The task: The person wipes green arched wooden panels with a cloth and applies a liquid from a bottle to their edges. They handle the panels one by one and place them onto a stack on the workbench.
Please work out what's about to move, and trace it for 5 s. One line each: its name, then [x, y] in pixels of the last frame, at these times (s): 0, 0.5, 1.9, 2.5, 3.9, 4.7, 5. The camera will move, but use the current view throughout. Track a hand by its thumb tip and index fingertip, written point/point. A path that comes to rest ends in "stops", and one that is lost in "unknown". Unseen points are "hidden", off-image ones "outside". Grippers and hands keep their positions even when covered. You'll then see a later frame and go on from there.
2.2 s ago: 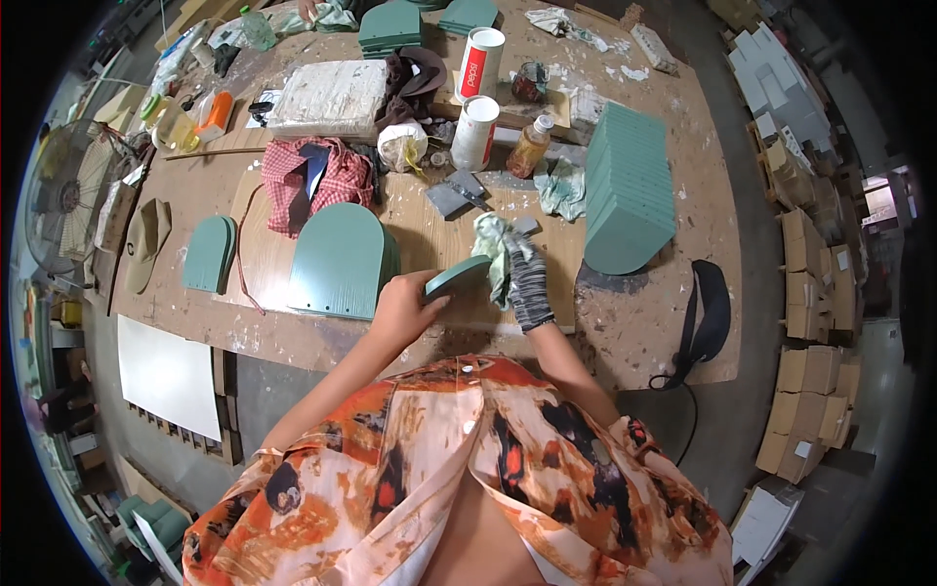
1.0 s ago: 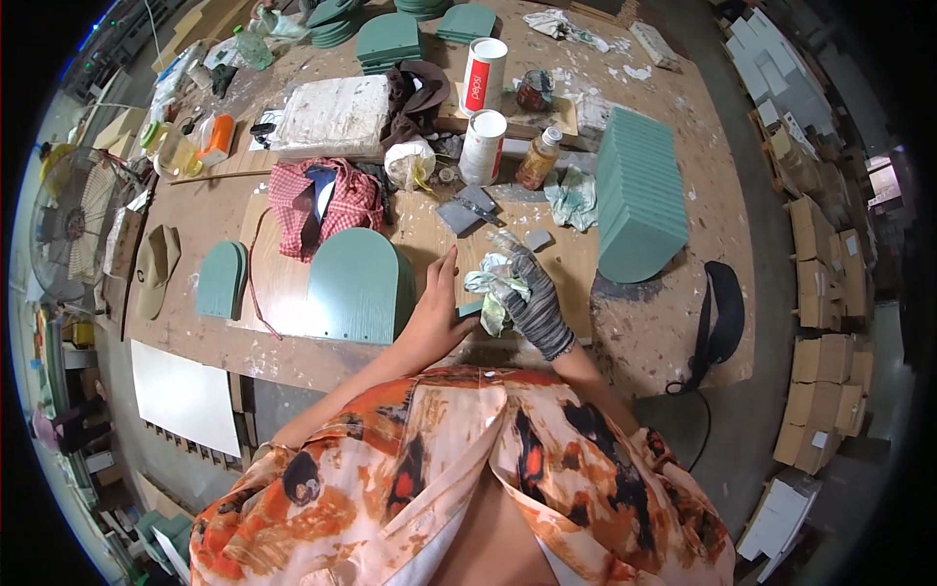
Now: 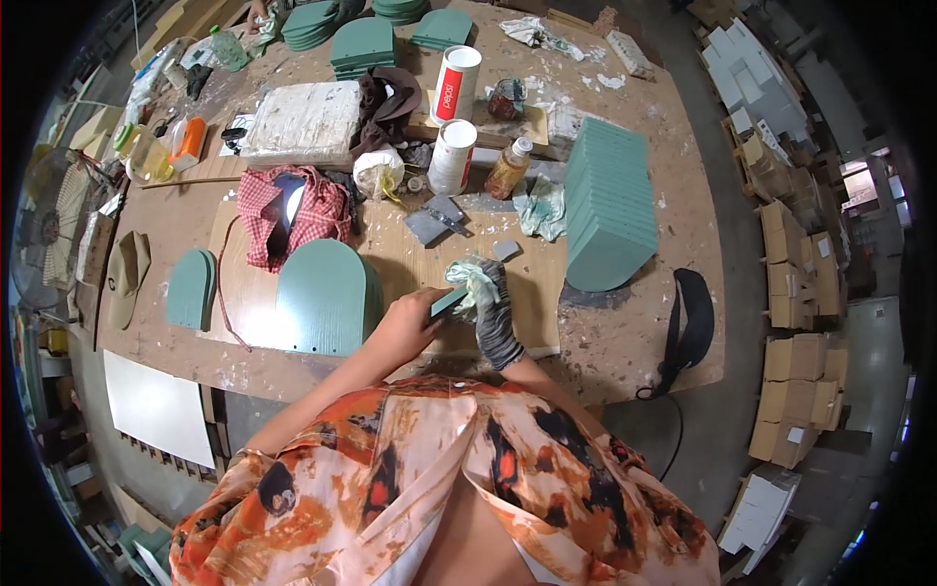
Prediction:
green arched wooden panel: [452, 300] [460, 302] [457, 301] [455, 295] [449, 294] [443, 294] [492, 273]
green-stained white cloth: [470, 286] [530, 202] [610, 196] [514, 170] [465, 276] [481, 273] [427, 297]
plastic bottle of amber liquid: [507, 170] [507, 170] [572, 150] [498, 183] [511, 175] stops
left hand: [437, 325]/[448, 297] [443, 326]/[456, 294] [441, 325]/[453, 295] [440, 313]/[461, 284] [440, 312]/[441, 290] [431, 312]/[433, 295] [421, 320]/[427, 306]
right hand: [474, 279]/[468, 267] [547, 197]/[542, 190] [613, 170]/[608, 160] [512, 159]/[517, 142] [465, 272]/[459, 265] [475, 265]/[476, 259] [420, 287]/[430, 284]

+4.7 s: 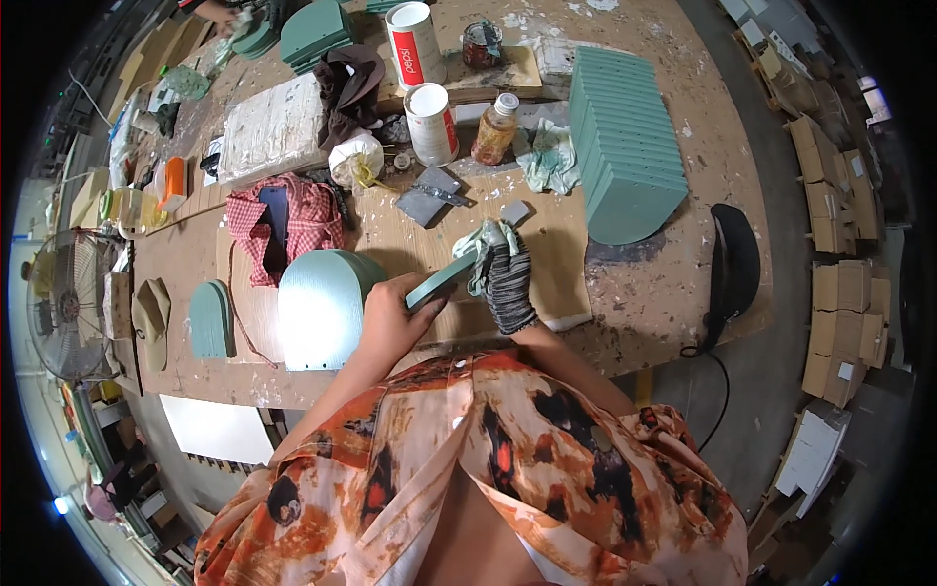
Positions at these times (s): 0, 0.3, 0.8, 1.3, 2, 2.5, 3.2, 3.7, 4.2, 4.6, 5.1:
green arched wooden panel: [445, 280] [497, 246] [447, 286] [499, 257] [475, 265] [460, 279] [458, 279] [445, 294] [442, 292] [456, 292] [458, 275]
green-stained white cloth: [485, 248] [425, 290] [489, 243] [419, 295] [532, 215] [486, 247] [505, 235] [443, 267] [458, 268] [499, 247] [559, 232]
left hand: [436, 302]/[434, 283] [428, 310]/[432, 295] [425, 320]/[431, 301] [431, 317]/[431, 303] [448, 300]/[451, 279] [455, 301]/[456, 284] [439, 311]/[442, 287] [435, 311]/[436, 295] [430, 313]/[435, 291] [432, 317]/[440, 293] [427, 319]/[429, 304]
right hand: [476, 240]/[477, 233] [414, 281]/[426, 275] [492, 234]/[495, 225] [424, 283]/[426, 271] [539, 206]/[538, 197] [494, 227]/[488, 229] [513, 220]/[510, 218] [451, 257]/[449, 242] [455, 260]/[464, 258] [501, 234]/[503, 232] [572, 196]/[551, 197]

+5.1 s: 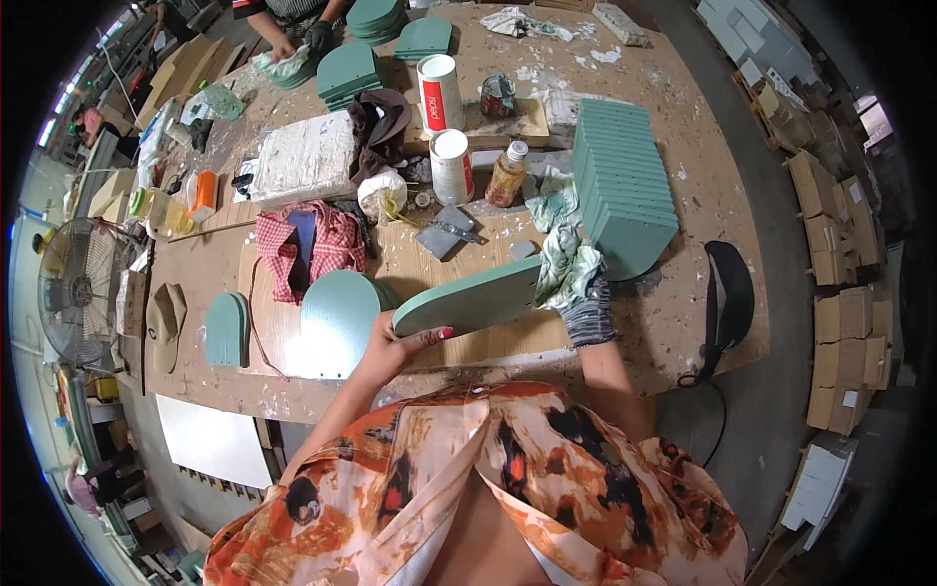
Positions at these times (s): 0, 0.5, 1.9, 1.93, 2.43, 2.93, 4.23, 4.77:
green arched wooden panel: [471, 300] [478, 306] [501, 262] [501, 262] [473, 262] [461, 295] [453, 274] [474, 293]
green-stained white cloth: [564, 267] [544, 301] [565, 260] [567, 260] [523, 292] [461, 310] [550, 284] [539, 317]
left hand: [442, 335]/[445, 323] [448, 321]/[454, 310] [383, 253]/[453, 259] [383, 255]/[452, 260] [386, 262]/[463, 267] [402, 267]/[458, 266] [366, 256]/[426, 237] [399, 306]/[438, 293]
right hand: [575, 234]/[556, 235] [548, 265]/[544, 273] [561, 244]/[564, 233] [562, 245]/[567, 233] [514, 299]/[518, 274] [453, 328]/[435, 284] [526, 276]/[512, 260] [528, 299]/[527, 288]

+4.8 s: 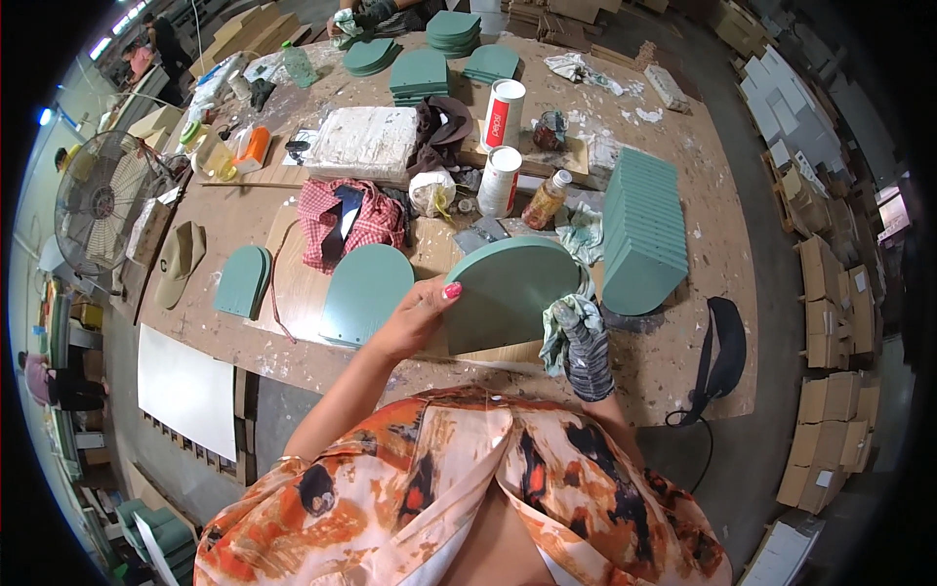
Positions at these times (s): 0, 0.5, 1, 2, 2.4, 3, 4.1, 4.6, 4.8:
green arched wooden panel: [512, 293] [504, 308] [504, 307] [499, 335] [499, 319] [494, 323] [494, 322] [505, 321] [509, 312]
green-stained white cloth: [562, 330] [563, 323] [559, 313] [507, 272] [571, 298] [551, 325] [549, 325] [560, 326] [562, 325]
left hand: [449, 286]/[481, 285] [444, 264]/[476, 265] [476, 285]/[485, 272] [493, 322]/[500, 305] [470, 288]/[481, 274] [479, 269]/[487, 267] [485, 255]/[490, 265] [460, 242]/[476, 250] [455, 259]/[468, 274]
right hand: [557, 311]/[556, 302] [559, 309]/[556, 298] [552, 300]/[551, 286] [506, 276]/[508, 252] [565, 292]/[560, 274] [545, 305]/[541, 291] [545, 307]/[543, 293] [553, 310]/[551, 298] [563, 303]/[559, 294]

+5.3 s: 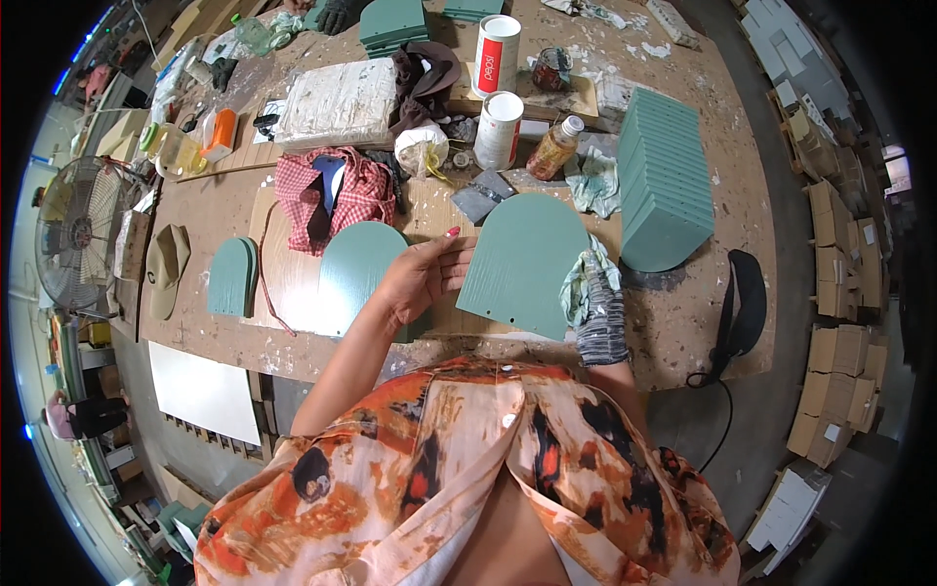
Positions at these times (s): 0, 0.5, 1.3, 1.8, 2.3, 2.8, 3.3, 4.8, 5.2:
green arched wooden panel: [526, 268] [531, 245] [513, 269] [514, 284] [514, 288] [519, 288] [520, 285] stops
green-stained white cloth: [587, 281] [580, 276] [565, 272] [580, 256] [558, 112] [562, 163] [537, 240] [590, 235] [562, 128]
left hand: [451, 234]/[478, 247] [509, 275]/[469, 217] [515, 273]/[502, 228] [501, 296]/[516, 271] [511, 290]/[511, 276] [510, 286]/[523, 286] [515, 323]/[523, 288] [488, 310]/[504, 291] [496, 309]/[506, 295]
right hand: [582, 253]/[576, 245] [581, 255]/[585, 239] [570, 260]/[562, 245] [590, 247]/[591, 238] [569, 108]/[572, 95] [563, 164]/[560, 140] [544, 246]/[549, 219] [594, 225]/[593, 215] [565, 115]/[567, 97]

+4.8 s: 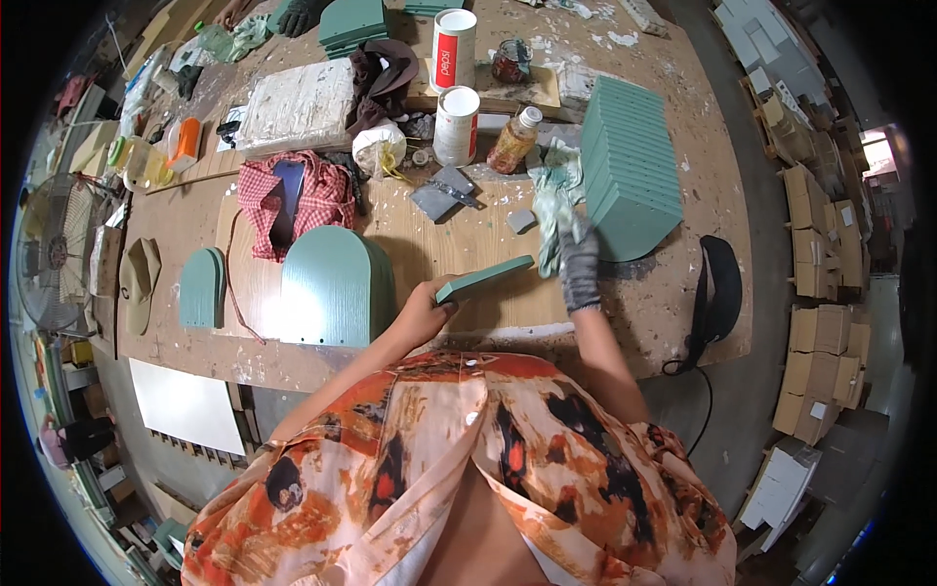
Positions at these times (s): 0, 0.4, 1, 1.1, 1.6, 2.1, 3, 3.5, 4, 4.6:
green arched wooden panel: [483, 278] [488, 279] [486, 279] [486, 279] [482, 283] [478, 268] [452, 271] [460, 267] [463, 268] [474, 266]
green-stained white cloth: [553, 227] [521, 121] [554, 131] [599, 130] [527, 122] [518, 135] [459, 254] [473, 246] [476, 246] [498, 238]
left hand: [451, 307]/[467, 288] [460, 306]/[470, 291] [458, 306]/[470, 291] [457, 308]/[469, 292] [459, 307]/[479, 286] [456, 294]/[467, 272] [459, 282]/[459, 270] [460, 283]/[461, 272] [462, 284]/[462, 275] [468, 286]/[462, 275]
right hand: [557, 217]/[557, 207] [524, 107]/[526, 90] [557, 122]/[563, 110] [603, 122]/[595, 117] [541, 124]/[545, 106] [518, 130]/[512, 112] [462, 246]/[462, 216] [470, 246]/[470, 219] [479, 233]/[480, 220] [507, 224]/[503, 205]

